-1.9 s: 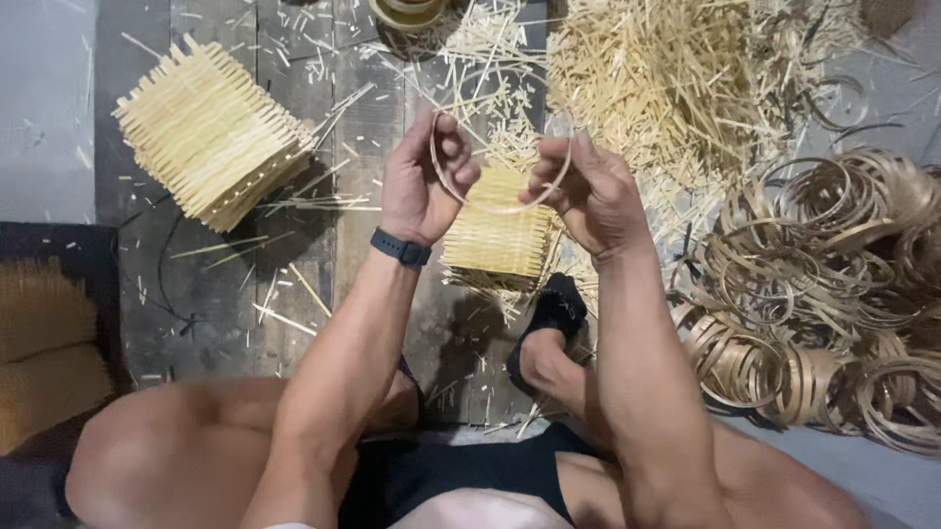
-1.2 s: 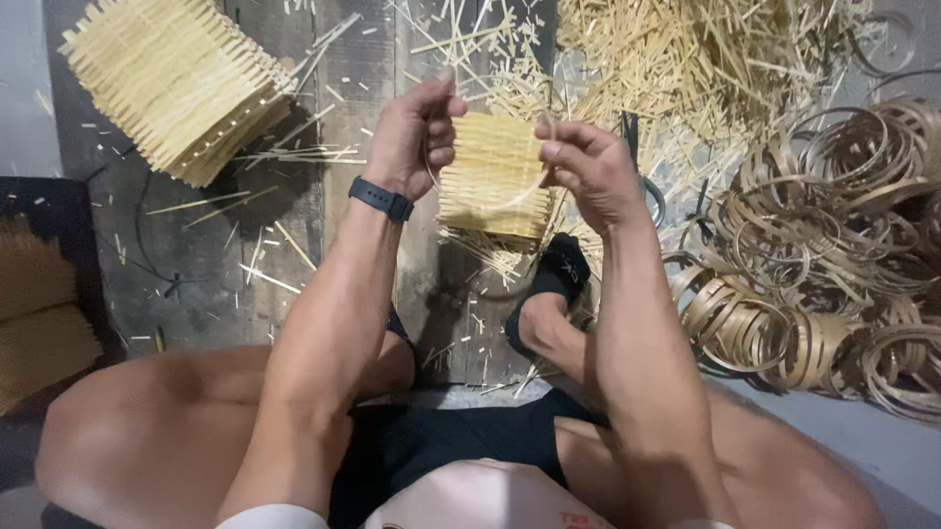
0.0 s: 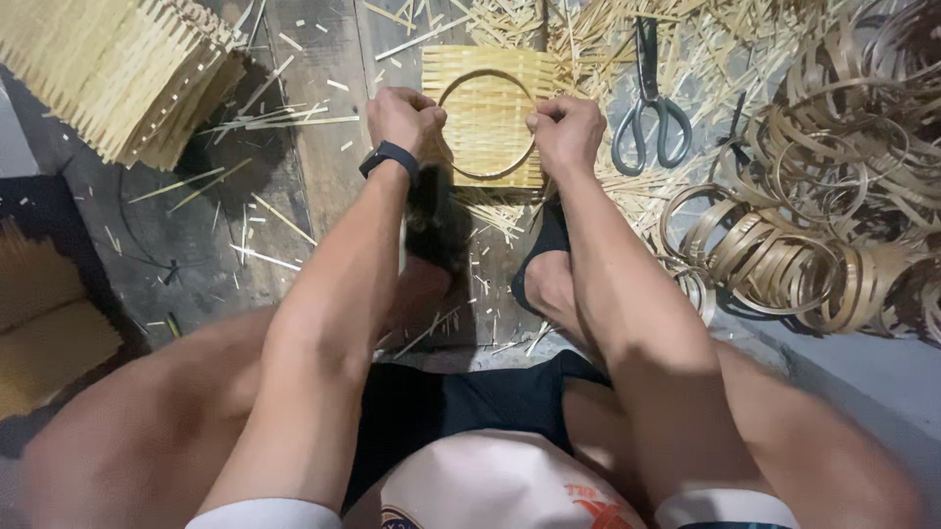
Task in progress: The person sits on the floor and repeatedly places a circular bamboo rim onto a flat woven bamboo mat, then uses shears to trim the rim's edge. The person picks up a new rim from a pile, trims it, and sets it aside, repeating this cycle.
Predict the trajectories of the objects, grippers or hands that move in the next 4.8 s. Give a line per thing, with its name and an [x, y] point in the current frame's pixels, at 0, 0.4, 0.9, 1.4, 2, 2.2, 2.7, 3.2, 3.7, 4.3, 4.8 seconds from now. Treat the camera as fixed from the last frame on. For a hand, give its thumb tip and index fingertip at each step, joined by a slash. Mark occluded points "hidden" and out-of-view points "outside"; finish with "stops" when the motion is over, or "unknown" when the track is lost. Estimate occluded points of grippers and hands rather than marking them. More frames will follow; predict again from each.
circular bamboo rim: [485, 125] [493, 124] [490, 135] [500, 140] [501, 135] [497, 141] [495, 134] [475, 140] [497, 108] [471, 130] [481, 129]
woven bamboo mat: [487, 118] [487, 118] [487, 118] [499, 112] [505, 115] [501, 116] [498, 105] [476, 119] [512, 116] [487, 115] [494, 111]
round wooden mold with block handle: hidden hidden hidden hidden hidden hidden hidden hidden [505, 116] [475, 136] [484, 135]
large metal shears: [648, 103] [648, 103] [648, 103] [648, 103] [648, 103] [648, 103] [648, 103] [648, 103] [648, 103] [637, 115] [568, 145]
left hand: [439, 109]/[430, 104] [445, 111]/[438, 102] [448, 110]/[441, 90] [499, 81]/[499, 77] [498, 67]/[495, 70] [500, 69]/[491, 74] [487, 59]/[466, 46] [446, 98]/[434, 107] [475, 126]/[499, 98] [499, 162]/[471, 106] [505, 165]/[486, 100]
right hand: [532, 114]/[540, 108] [536, 113]/[544, 107] [536, 110]/[548, 116] [480, 178]/[482, 197] [483, 188]/[483, 192] [527, 132]/[533, 135] [510, 66]/[515, 69] [464, 66]/[482, 70] [720, 113]/[733, 100] [616, 161]/[638, 141] [574, 172]/[601, 147]

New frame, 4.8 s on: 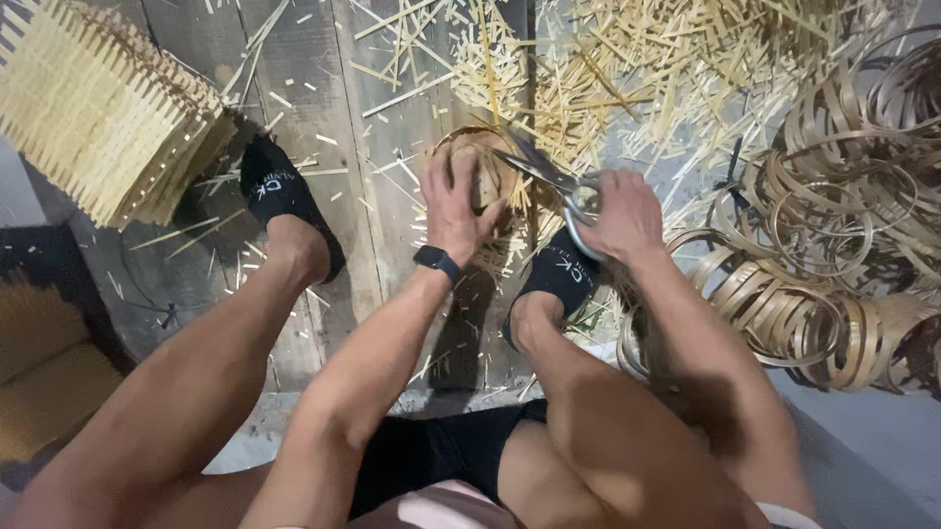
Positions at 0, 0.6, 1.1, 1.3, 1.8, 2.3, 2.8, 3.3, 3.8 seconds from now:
large metal shears: [562, 187] [572, 174] [576, 172] [571, 173] [570, 165] [575, 159] [561, 160] [557, 158] [569, 160]
left hand: [499, 205]/[477, 144] [483, 201]/[473, 145] [482, 197]/[496, 149] [499, 211]/[502, 155] [496, 204]/[504, 164] [500, 199]/[486, 137] [481, 201]/[500, 142] [491, 205]/[508, 169] [492, 216]/[506, 173]
right hand: [570, 210]/[597, 185] [595, 196]/[607, 180] [586, 195]/[603, 168] [588, 196]/[604, 181] [591, 188]/[601, 166] [589, 188]/[611, 162] [583, 184]/[603, 163] [588, 182]/[605, 166] [597, 186]/[606, 176]

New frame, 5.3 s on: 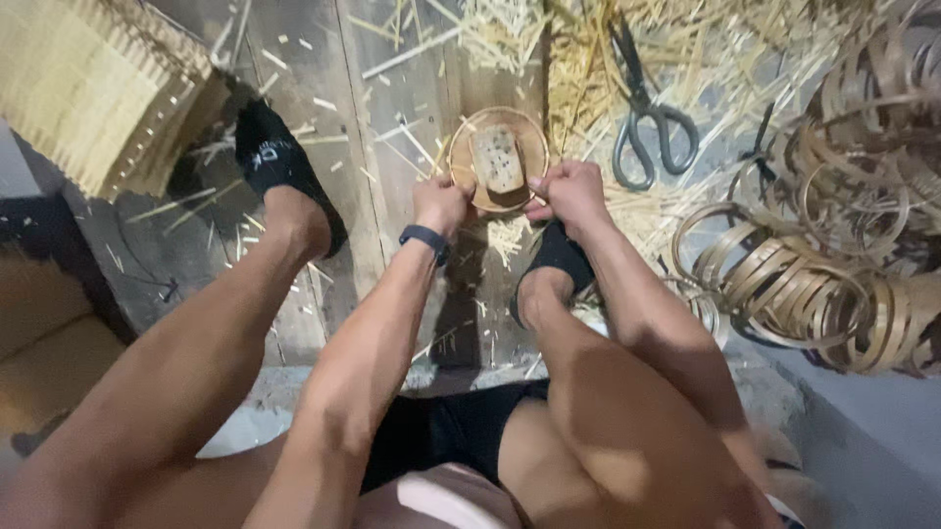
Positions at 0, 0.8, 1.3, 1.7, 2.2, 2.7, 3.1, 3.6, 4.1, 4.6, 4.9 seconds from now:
round wooden mold with block handle: [497, 159] [532, 178] [566, 164] [513, 157] [497, 131] [496, 132] hidden hidden hidden hidden hidden
woven bamboo mat: hidden [81, 63] [81, 63] [81, 63] [73, 44] [21, 74] [476, 142] stops
circular bamboo rim: hidden hidden hidden hidden hidden hidden hidden hidden hidden [562, 182] [544, 211]
left hand: [477, 173]/[481, 168] [463, 100]/[470, 108] outside [489, 134]/[478, 116] [197, 91]/[127, 49] outside [510, 225]/[520, 191] [439, 149]/[429, 138] [375, 126]/[336, 99] [522, 114]/[537, 120] [515, 131]/[502, 158]
right hand: [532, 175]/[542, 184] [528, 180]/[528, 173] [577, 167]/[567, 164] [541, 158]/[532, 151] [528, 149]/[519, 154] [556, 135]/[543, 144] [538, 145]/[547, 142] [528, 147]/[534, 141] [767, 219]/[786, 217] [625, 184]/[621, 168] [548, 150]/[557, 136]

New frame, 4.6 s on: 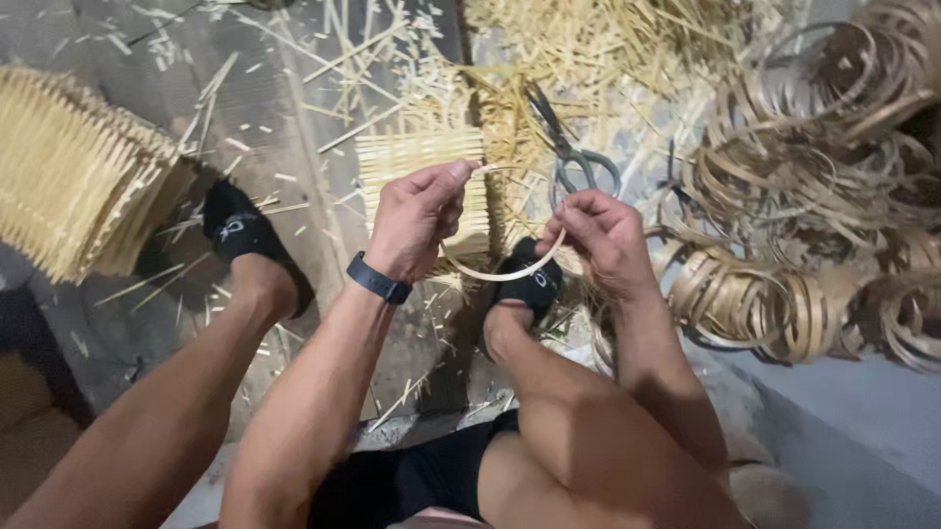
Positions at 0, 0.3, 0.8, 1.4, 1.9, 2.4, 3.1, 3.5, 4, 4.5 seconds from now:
circular bamboo rim: [503, 222] [490, 248] [486, 265] [465, 237] [465, 208] [445, 192] [439, 187] [441, 191] [446, 196] [451, 200]
left hand: [459, 169]/[474, 173] [455, 183]/[448, 207] [437, 162]/[458, 217] [431, 169]/[412, 198] [411, 169]/[414, 148] [398, 190]/[393, 177] [392, 183]/[388, 175] [397, 184]/[390, 175] [412, 157]/[410, 141] [438, 143]/[440, 147]
right hand: [557, 217]/[552, 204] [484, 195]/[489, 183] [457, 214]/[461, 188] [501, 176]/[522, 215] [523, 185]/[520, 182] [486, 175]/[491, 166] [478, 172]/[485, 166] [477, 175]/[484, 168] [466, 194]/[470, 198] [440, 235]/[440, 260]

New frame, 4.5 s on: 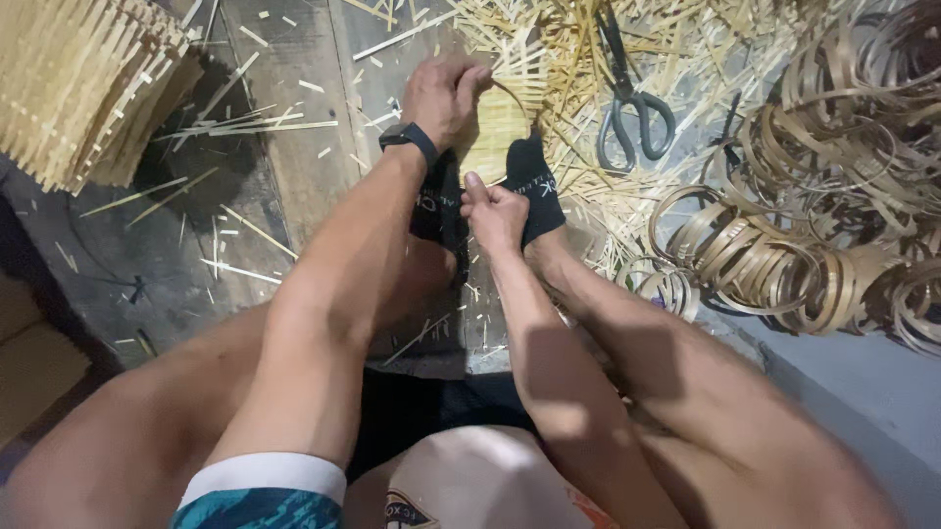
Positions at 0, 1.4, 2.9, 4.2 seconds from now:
large metal shears: [625, 93] [621, 91] [567, 133] [573, 130]
woven bamboo mat: [493, 121] [477, 138] [480, 139] [486, 134]
circular bamboo rim: [485, 132] [465, 126] [470, 134] [475, 130]
left hand: [483, 64]/[482, 69] [465, 186]/[472, 169] [491, 173]/[484, 106] [493, 168]/[497, 128]
right hand: [466, 170]/[463, 197] [614, 139]/[629, 130] [583, 164]/[602, 150] [574, 154]/[602, 128]

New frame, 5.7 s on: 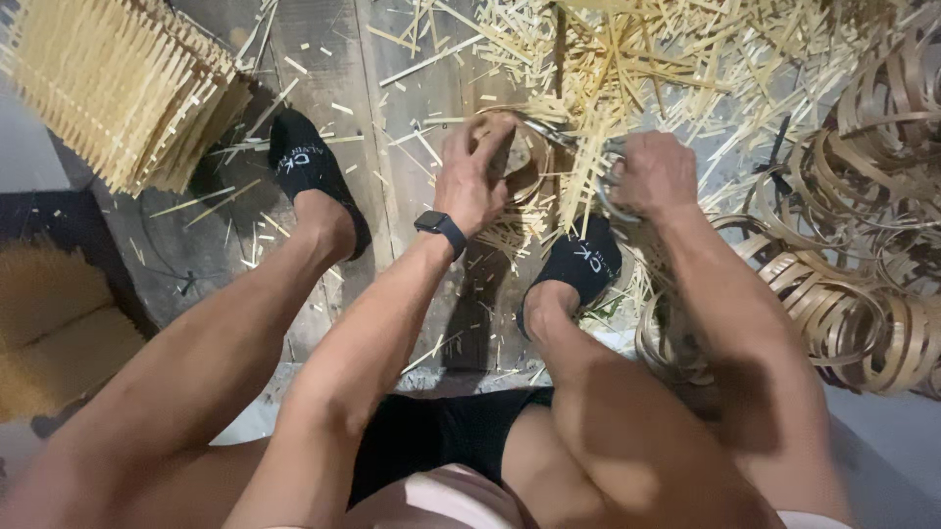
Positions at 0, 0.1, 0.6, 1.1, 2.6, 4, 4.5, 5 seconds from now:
round wooden mold with block handle: [509, 156] [506, 154] [502, 154] [503, 156] [507, 166] [541, 188] [522, 172] [557, 187]
large metal shears: [591, 153] [589, 152] [587, 144] [586, 150] [683, 99] stops
woven bamboo mat: [506, 157] [503, 157] [502, 157] [502, 159] [506, 163] [524, 163] [508, 154] outside
circular bamboo rim: [504, 154] [503, 154] [502, 154] [500, 156] [506, 160] [525, 160] [508, 152] outside
left hand: [499, 183]/[505, 121] [501, 184]/[509, 120] [518, 197]/[532, 145] [502, 204]/[529, 158] [509, 108]/[508, 98] [513, 171]/[493, 157] [500, 121]/[497, 144] outside
right hand: [622, 177]/[633, 174] [619, 173]/[635, 156] [608, 176]/[632, 159] [621, 167]/[631, 153] [616, 156]/[643, 130] [541, 181]/[543, 177] [502, 194]/[523, 178] [560, 190]/[564, 179]

